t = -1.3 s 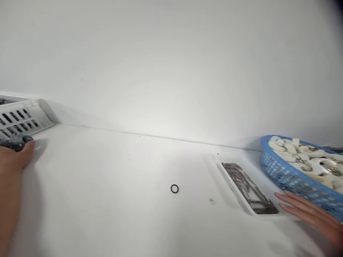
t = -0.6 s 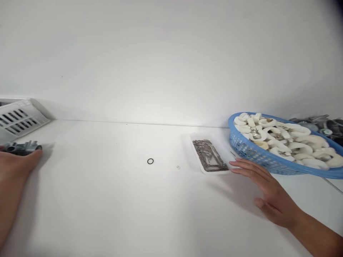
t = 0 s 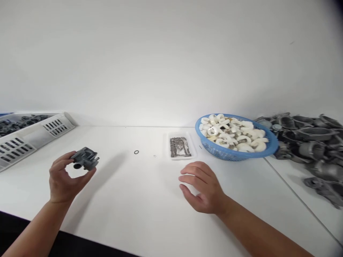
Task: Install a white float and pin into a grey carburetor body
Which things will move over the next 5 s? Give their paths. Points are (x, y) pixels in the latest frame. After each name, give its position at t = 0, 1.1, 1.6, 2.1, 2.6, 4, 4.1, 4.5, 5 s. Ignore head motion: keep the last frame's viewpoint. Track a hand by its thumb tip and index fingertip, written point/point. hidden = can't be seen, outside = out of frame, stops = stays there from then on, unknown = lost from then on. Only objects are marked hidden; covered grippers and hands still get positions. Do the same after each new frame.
grey carburetor body: (85, 159) (173, 187) (184, 176) (189, 173) (191, 170) (192, 166) (194, 163) (194, 163) (194, 161)
white plastic float: hidden hidden hidden hidden hidden (228, 144) (230, 148) (203, 155) (207, 154)
left hand: (95, 167)/(76, 163) (174, 190)/(158, 187) (182, 179)/(175, 160) (183, 177)/(184, 157) (188, 182)/(187, 162) (198, 174)/(193, 158) (200, 171)/(196, 156) (201, 170)/(195, 157) (198, 169)/(192, 151)
right hand: (185, 183)/(181, 181) (173, 205)/(178, 179) (182, 191)/(184, 167) (184, 184)/(194, 172) (184, 177)/(201, 173) (222, 145)/(225, 146) (220, 149)/(221, 147) (203, 160)/(201, 156) (205, 157)/(207, 160)

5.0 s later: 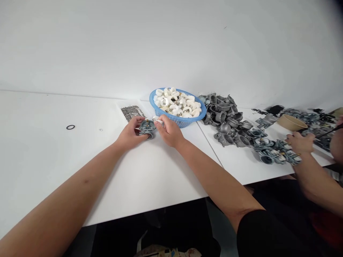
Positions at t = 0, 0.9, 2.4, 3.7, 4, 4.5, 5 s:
white plastic float: (158, 120) (149, 124) (150, 124) (148, 123) (151, 118) (151, 121) (148, 124)
right hand: (155, 122)/(158, 126) (154, 126)/(150, 121) (153, 127)/(153, 121) (142, 129)/(145, 120) (147, 126)/(150, 113) (146, 128)/(148, 116) (146, 128)/(145, 120)

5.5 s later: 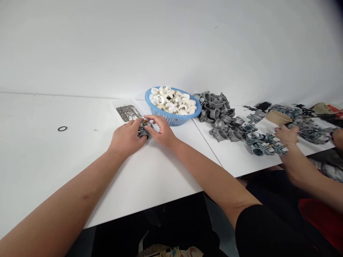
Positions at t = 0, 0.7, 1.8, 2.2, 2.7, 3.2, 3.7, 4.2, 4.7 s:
left hand: (143, 134)/(143, 121) (142, 133)/(140, 124) (146, 130)/(140, 119) (139, 131)/(131, 118) (124, 118)/(129, 123) (122, 130)/(122, 126) (128, 127)/(119, 130) (126, 126)/(118, 126) (125, 127)/(120, 126)
right hand: (146, 126)/(143, 117) (145, 129)/(142, 117) (146, 128)/(147, 126) (147, 128)/(147, 126) (148, 128)/(146, 125) (146, 129)/(146, 118) (145, 129)/(145, 120) stops

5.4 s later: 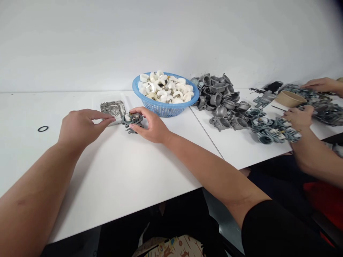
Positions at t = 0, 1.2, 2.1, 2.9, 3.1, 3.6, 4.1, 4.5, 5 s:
thin metal pin: (115, 119) (128, 121) (136, 114) (135, 112) (137, 113) (138, 114) (138, 114) (137, 116) (135, 117)
left hand: (114, 119)/(109, 119) (126, 120)/(125, 122) (136, 126)/(115, 97) (135, 125)/(127, 110) (132, 123)/(127, 111) (132, 121)/(126, 113) (132, 121)/(125, 113) (132, 122)/(121, 112) (131, 121)/(121, 112)
right hand: (131, 126)/(129, 113) (127, 122)/(130, 123) (135, 114)/(140, 119) (136, 112)/(138, 118) (139, 111)/(141, 118) (140, 111)/(142, 118) (138, 114)/(141, 119) (138, 116)/(139, 119) (135, 117)/(138, 120)

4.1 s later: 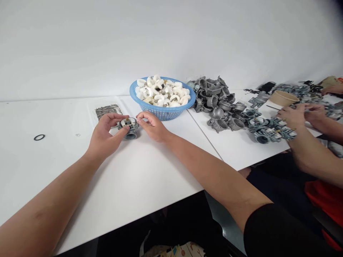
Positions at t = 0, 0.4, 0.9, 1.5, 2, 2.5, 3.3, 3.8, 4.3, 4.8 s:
thin metal pin: (136, 119) (135, 121) (134, 122) (133, 123) (132, 122) (132, 123) (131, 124) (131, 124) (133, 122) (134, 122)
right hand: (136, 119)/(139, 124) (136, 120)/(137, 124) (133, 122)/(136, 124) (133, 123)/(136, 125) (132, 123)/(134, 124) (133, 123)/(135, 125) (132, 124)/(134, 126) (131, 124)/(134, 125) (134, 122)/(134, 124) (135, 122)/(136, 124)

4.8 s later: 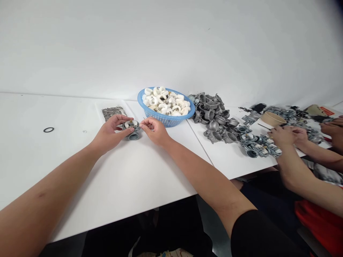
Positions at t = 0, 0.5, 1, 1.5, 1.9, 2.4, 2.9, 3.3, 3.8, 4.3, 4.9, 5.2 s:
thin metal pin: (139, 125) (138, 126) (137, 127) (136, 127) (136, 127) (135, 127) (134, 127) (133, 127) (134, 129) (134, 128) (133, 128) hidden
right hand: (140, 125)/(140, 127) (140, 125)/(139, 127) (138, 126)/(138, 128) (136, 126)/(137, 128) (137, 127)/(137, 128) (138, 125)/(136, 128) (138, 125)/(135, 128) (139, 125)/(135, 128) (137, 128)/(137, 130) (136, 127)/(135, 130) (134, 127)/(136, 125) (130, 136)/(134, 118)

